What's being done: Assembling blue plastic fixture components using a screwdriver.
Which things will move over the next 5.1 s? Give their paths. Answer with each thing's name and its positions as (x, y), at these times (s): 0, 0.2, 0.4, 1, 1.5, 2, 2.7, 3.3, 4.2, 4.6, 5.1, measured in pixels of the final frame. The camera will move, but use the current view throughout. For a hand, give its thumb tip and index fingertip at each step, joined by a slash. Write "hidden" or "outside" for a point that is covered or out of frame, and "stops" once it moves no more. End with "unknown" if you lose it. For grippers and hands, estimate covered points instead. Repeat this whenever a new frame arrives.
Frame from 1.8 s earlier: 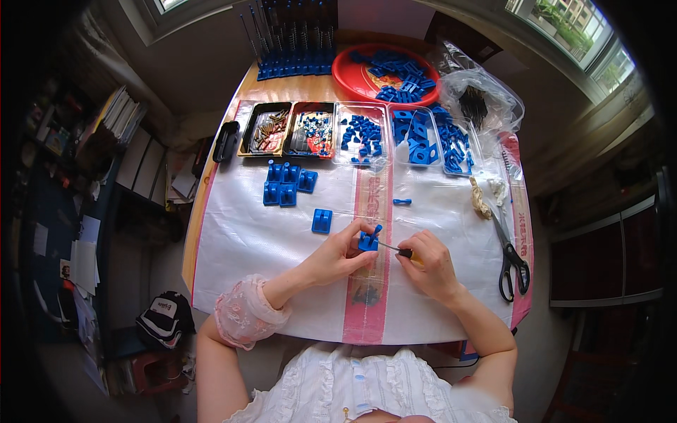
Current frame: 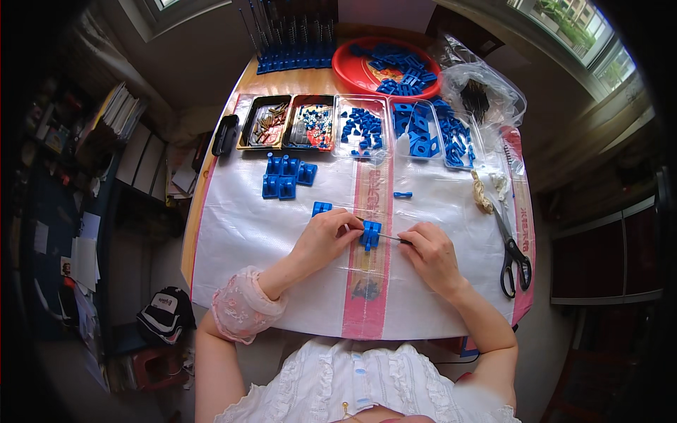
right hand: (403, 248)/(406, 240) (402, 249)/(406, 241) (406, 248)/(410, 232) (414, 253)/(421, 247) (419, 253)/(420, 242) (414, 255)/(418, 242) (414, 253)/(415, 244) stops

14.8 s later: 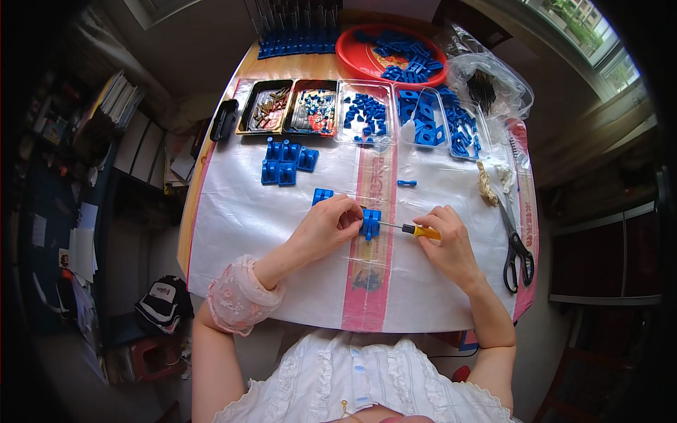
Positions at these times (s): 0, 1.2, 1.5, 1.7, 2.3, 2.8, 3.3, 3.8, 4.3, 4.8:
yellow-handled screwdriver: (409, 228) (409, 229) (408, 231) (408, 232) (408, 228) (412, 219) (420, 212) (416, 214) (405, 220) (398, 227)
blue plastic fixture: (308, 160) (308, 160) (308, 160) (308, 160) (308, 160) (308, 160) (308, 160) (307, 161) (346, 204) (354, 222)
small brass pin: (363, 207) (362, 207) (362, 207) (362, 207) (362, 207) (358, 193) (360, 184) stops
left hand: (359, 224)/(359, 219) (360, 224)/(358, 219) (359, 225)/(357, 220) (360, 227)/(356, 221) (358, 226)/(358, 217) (338, 197)/(338, 190) (294, 178)/(293, 167) (304, 154)/(303, 146) (334, 193)/(336, 193) (350, 220)/(353, 211)
right hand: (423, 236)/(421, 226) (424, 238)/(432, 230) (423, 241)/(427, 230) (429, 241)/(429, 230) (430, 237)/(431, 229) (430, 229)/(432, 222) (438, 221)/(440, 214) (433, 222)/(436, 214) (422, 231)/(425, 221) (416, 237)/(418, 228)

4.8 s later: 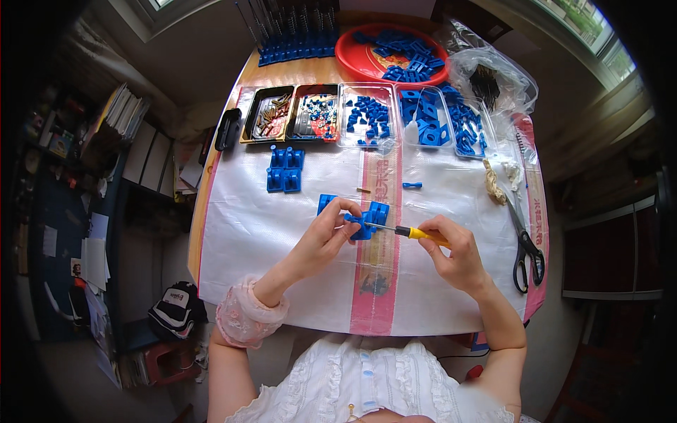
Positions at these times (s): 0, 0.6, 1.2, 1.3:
right hand: (423, 240)/(424, 231) (415, 253)/(416, 244) (414, 245)/(414, 229) (414, 245)/(415, 230)

